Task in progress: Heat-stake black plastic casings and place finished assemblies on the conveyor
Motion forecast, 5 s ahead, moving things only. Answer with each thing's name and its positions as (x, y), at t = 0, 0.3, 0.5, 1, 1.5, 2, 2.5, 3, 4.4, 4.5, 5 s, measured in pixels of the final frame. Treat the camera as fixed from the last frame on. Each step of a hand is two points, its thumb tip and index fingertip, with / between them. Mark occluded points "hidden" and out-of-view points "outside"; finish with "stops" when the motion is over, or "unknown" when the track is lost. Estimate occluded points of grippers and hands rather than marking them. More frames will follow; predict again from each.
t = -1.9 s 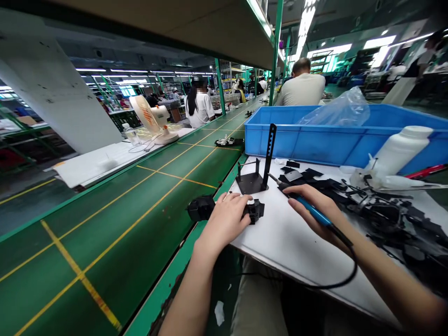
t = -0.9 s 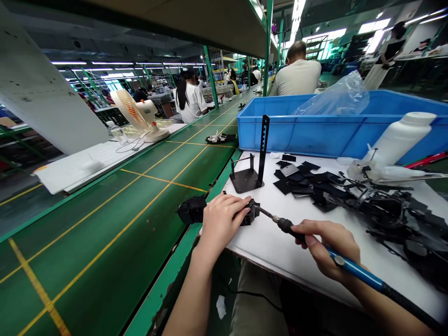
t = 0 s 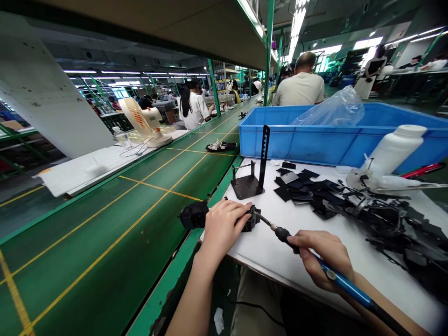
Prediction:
blue-handled soldering iron: (314, 258) (314, 258) (313, 257) (313, 258) (317, 253) (317, 244) (316, 245) (314, 245) (257, 200) stops
black toy car chassis with white seats: (220, 216) (220, 216) (220, 216) (220, 216) (221, 216) (221, 216) (221, 217) (221, 218) (215, 227) (214, 228) (218, 236)
left hand: (250, 214)/(253, 206) (250, 214)/(253, 207) (250, 214)/(253, 206) (250, 214)/(254, 206) (250, 214)/(253, 206) (253, 211)/(253, 208) (250, 211)/(254, 211) (253, 211)/(254, 213) (244, 235)/(252, 221) (243, 236)/(247, 216) (190, 242)/(187, 218)
right hand: (303, 248)/(289, 247) (303, 248)/(288, 248) (302, 249)/(288, 248) (303, 249)/(289, 248) (308, 243)/(294, 242) (311, 231)/(300, 231) (309, 231)/(298, 230) (305, 231)/(294, 229) (267, 197)/(249, 194) (264, 201)/(252, 195) (252, 233)/(250, 236)

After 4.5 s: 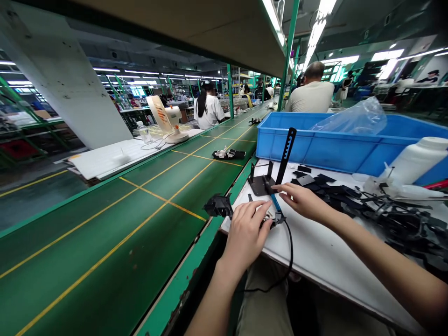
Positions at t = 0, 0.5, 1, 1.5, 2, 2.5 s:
black toy car chassis with white seats: (242, 213) (246, 219) (227, 273) (251, 333) (253, 265) (242, 243)
left hand: (269, 221)/(273, 205) (225, 219)/(223, 199) (154, 266)/(165, 237) (148, 293)/(156, 271) (183, 234)/(186, 226) (184, 222)/(183, 216)
right hand: (284, 197)/(272, 190) (275, 221)/(273, 224) (287, 276)/(279, 268) (323, 322)/(306, 288) (315, 256)/(302, 252) (290, 230)/(281, 223)

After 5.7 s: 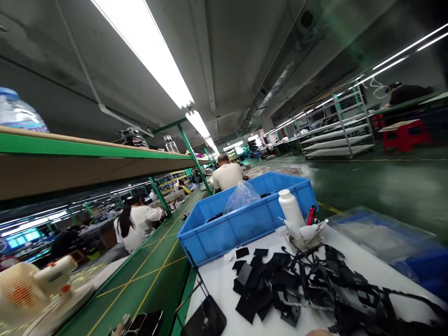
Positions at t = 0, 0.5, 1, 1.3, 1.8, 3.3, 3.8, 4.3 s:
black toy car chassis with white seats: (139, 326) outside outside outside hidden hidden hidden hidden
thin black plastic side trim: hidden hidden hidden hidden hidden (322, 270) outside outside

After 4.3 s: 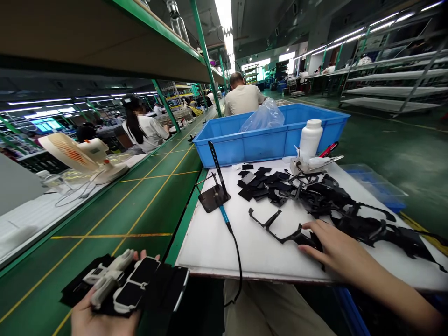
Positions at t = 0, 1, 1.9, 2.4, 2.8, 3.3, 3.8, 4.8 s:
black toy car chassis with white seats: hidden (198, 286) (203, 284) (203, 288) (202, 287) (195, 285) (209, 289) (205, 299)
thin black plastic side trim: (287, 237) (222, 254) (226, 258) (227, 262) (228, 260) (221, 266) (227, 266) (227, 283)
right hand: (302, 244)/(304, 235) (243, 270)/(247, 280) (248, 277)/(245, 288) (248, 280)/(245, 290) (248, 277)/(250, 288) (242, 291)/(227, 257) (197, 232)/(203, 236) (196, 235)/(197, 231)

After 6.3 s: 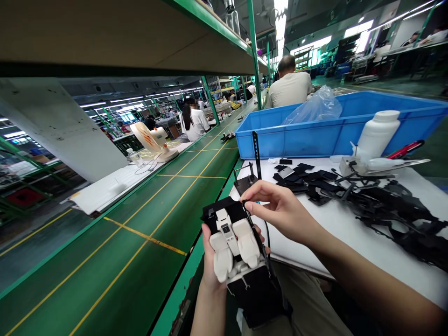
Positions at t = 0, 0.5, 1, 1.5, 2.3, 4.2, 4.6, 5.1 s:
blue-handled soldering iron: hidden hidden hidden hidden hidden (257, 203) (268, 201) (299, 201)
black toy car chassis with white seats: (240, 261) (247, 256) (246, 256) (246, 250) (249, 245) hidden (215, 216) (238, 214)
thin black plastic side trim: (266, 257) (268, 249) (267, 245) (268, 241) (270, 235) hidden hidden hidden
left hand: (208, 221)/(250, 219) (212, 221)/(250, 218) (215, 218)/(252, 218) (216, 221)/(246, 210) (216, 215)/(246, 209) unknown
right hand: (247, 205)/(245, 204) (248, 203)/(249, 202) (249, 204)/(249, 202) (249, 203)/(250, 203) (249, 197)/(246, 193) (252, 198)/(243, 198) (264, 198)/(261, 199) (287, 199)/(284, 196)

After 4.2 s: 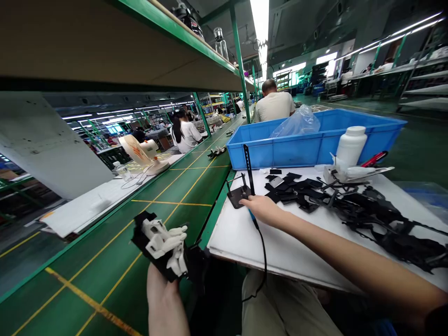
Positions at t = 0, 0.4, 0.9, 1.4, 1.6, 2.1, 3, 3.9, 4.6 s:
blue-handled soldering iron: (251, 214) (262, 211) (290, 209) (313, 215) (308, 215) (304, 213) (301, 210) (271, 229) (278, 234)
black toy car chassis with white seats: hidden (210, 229) (233, 226) (234, 226) (234, 226) (234, 227) (234, 227) (233, 230) (230, 232)
right hand: (246, 209)/(237, 209) (258, 208)/(255, 210) (280, 208)/(277, 206) (297, 210)/(292, 211) (292, 211)/(288, 213) (289, 210)/(286, 212) (286, 206)/(286, 208) (260, 218)/(260, 221) (264, 232)/(265, 239)

